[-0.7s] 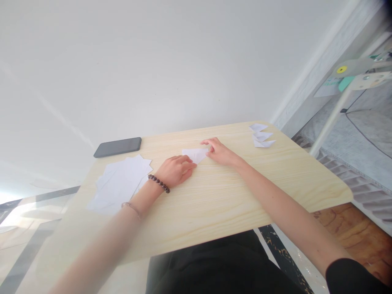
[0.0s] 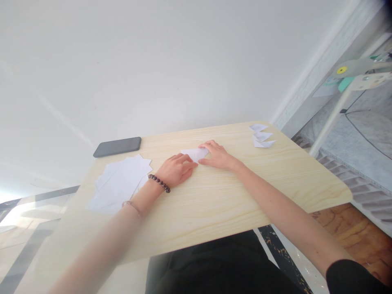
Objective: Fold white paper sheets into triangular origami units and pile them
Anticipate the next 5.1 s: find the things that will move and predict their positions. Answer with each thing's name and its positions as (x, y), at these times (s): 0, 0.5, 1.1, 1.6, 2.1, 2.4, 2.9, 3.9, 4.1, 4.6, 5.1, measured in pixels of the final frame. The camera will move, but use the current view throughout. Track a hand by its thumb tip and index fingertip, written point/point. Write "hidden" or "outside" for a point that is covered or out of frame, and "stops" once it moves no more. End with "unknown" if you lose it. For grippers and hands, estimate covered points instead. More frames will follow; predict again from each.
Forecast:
left hand: (191, 169)/(198, 167) (191, 170)/(198, 167) (189, 164)/(187, 151) (189, 164)/(188, 154) (189, 164)/(188, 152) (189, 163)/(187, 155) (188, 164)/(187, 159) (188, 164)/(187, 163) (185, 161)/(183, 164) (188, 163)/(188, 159) (189, 164)/(187, 157)
right hand: (201, 162)/(199, 148) (207, 152)/(201, 146) (196, 165)/(195, 152) (197, 163)/(196, 152) (197, 164)/(195, 152) (197, 164)/(194, 153) (199, 162)/(198, 159) (201, 157)/(205, 162) (200, 159)/(203, 160) (198, 163)/(199, 159) (200, 160)/(200, 160)

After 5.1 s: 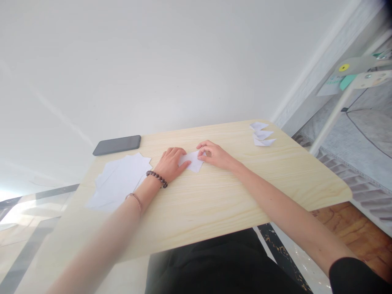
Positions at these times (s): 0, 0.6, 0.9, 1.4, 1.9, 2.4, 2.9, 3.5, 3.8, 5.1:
left hand: (189, 163)/(187, 155) (188, 158)/(185, 152) (189, 157)/(185, 152) (189, 157)/(183, 149) (189, 157)/(185, 148) (186, 156)/(184, 154) (190, 157)/(188, 159) (186, 158)/(183, 165) (185, 162)/(187, 167) (188, 159)/(188, 160)
right hand: (200, 158)/(200, 158) (197, 158)/(195, 148) (195, 157)/(194, 151) (194, 159)/(197, 160) (196, 157)/(200, 160) (204, 154)/(206, 157) (196, 158)/(204, 161) (204, 155)/(209, 159) (206, 155)/(209, 159) (204, 161)/(205, 168)

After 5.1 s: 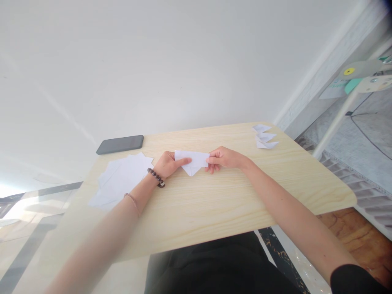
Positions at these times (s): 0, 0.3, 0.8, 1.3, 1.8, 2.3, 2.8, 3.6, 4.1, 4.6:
white paper being folded: (193, 161) (193, 160) (193, 160) (194, 152) stops
left hand: (191, 160)/(191, 161) (191, 159)/(190, 161) (190, 159)/(188, 164) (185, 152)/(186, 150) (185, 159)/(188, 158) (186, 158)/(188, 159) (185, 156)/(187, 157) (185, 157)/(187, 158) (185, 157)/(186, 158) (184, 157)/(188, 153)
right hand: (207, 162)/(207, 170) (208, 163)/(207, 169) (211, 162)/(205, 165) (205, 152)/(203, 151) (206, 157)/(206, 160) (206, 153)/(207, 158) (206, 152)/(204, 155) (205, 150)/(197, 147) (201, 161)/(192, 162) (209, 155)/(203, 158)

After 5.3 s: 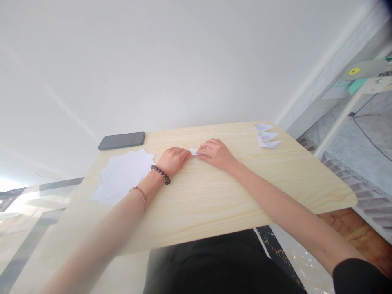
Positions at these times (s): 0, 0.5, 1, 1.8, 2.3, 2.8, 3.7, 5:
right hand: (200, 157)/(198, 155) (198, 157)/(195, 156) (200, 154)/(198, 155) (200, 155)/(197, 155) (200, 157)/(199, 157) (201, 156)/(201, 158) (198, 157)/(200, 156) (209, 149)/(212, 150)

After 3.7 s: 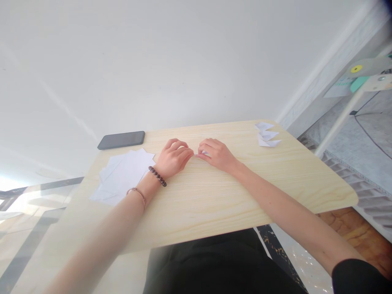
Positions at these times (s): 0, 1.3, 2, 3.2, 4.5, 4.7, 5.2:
left hand: (190, 156)/(194, 155) (184, 151)/(187, 150) (185, 153)/(189, 151) (184, 147)/(188, 144) (189, 153)/(190, 150) (191, 155)/(192, 154) (189, 151)/(188, 148)
right hand: (198, 156)/(200, 155) (209, 148)/(211, 149) (205, 151)/(210, 151) (205, 151)/(199, 152) (203, 152)/(203, 153) (201, 154)/(201, 155) (203, 149)/(200, 146)

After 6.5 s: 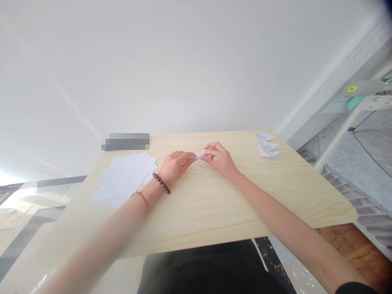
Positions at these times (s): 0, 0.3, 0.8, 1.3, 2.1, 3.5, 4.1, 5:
white paper being folded: (197, 158) (197, 155) (195, 154) (195, 156) (185, 171) (188, 172) (188, 173) (199, 158)
left hand: (195, 160)/(195, 159) (194, 161)/(196, 157) (193, 158)/(193, 150) (194, 157)/(194, 156) (195, 160)/(194, 164) (196, 163)/(194, 166) (196, 163)/(195, 167) (194, 161)/(193, 157)
right hand: (204, 159)/(202, 158) (206, 156)/(202, 155) (207, 155)/(202, 155) (206, 156)/(203, 154) (202, 164)/(197, 166) (203, 165)/(203, 172) (203, 165)/(203, 172) (206, 158)/(204, 154)

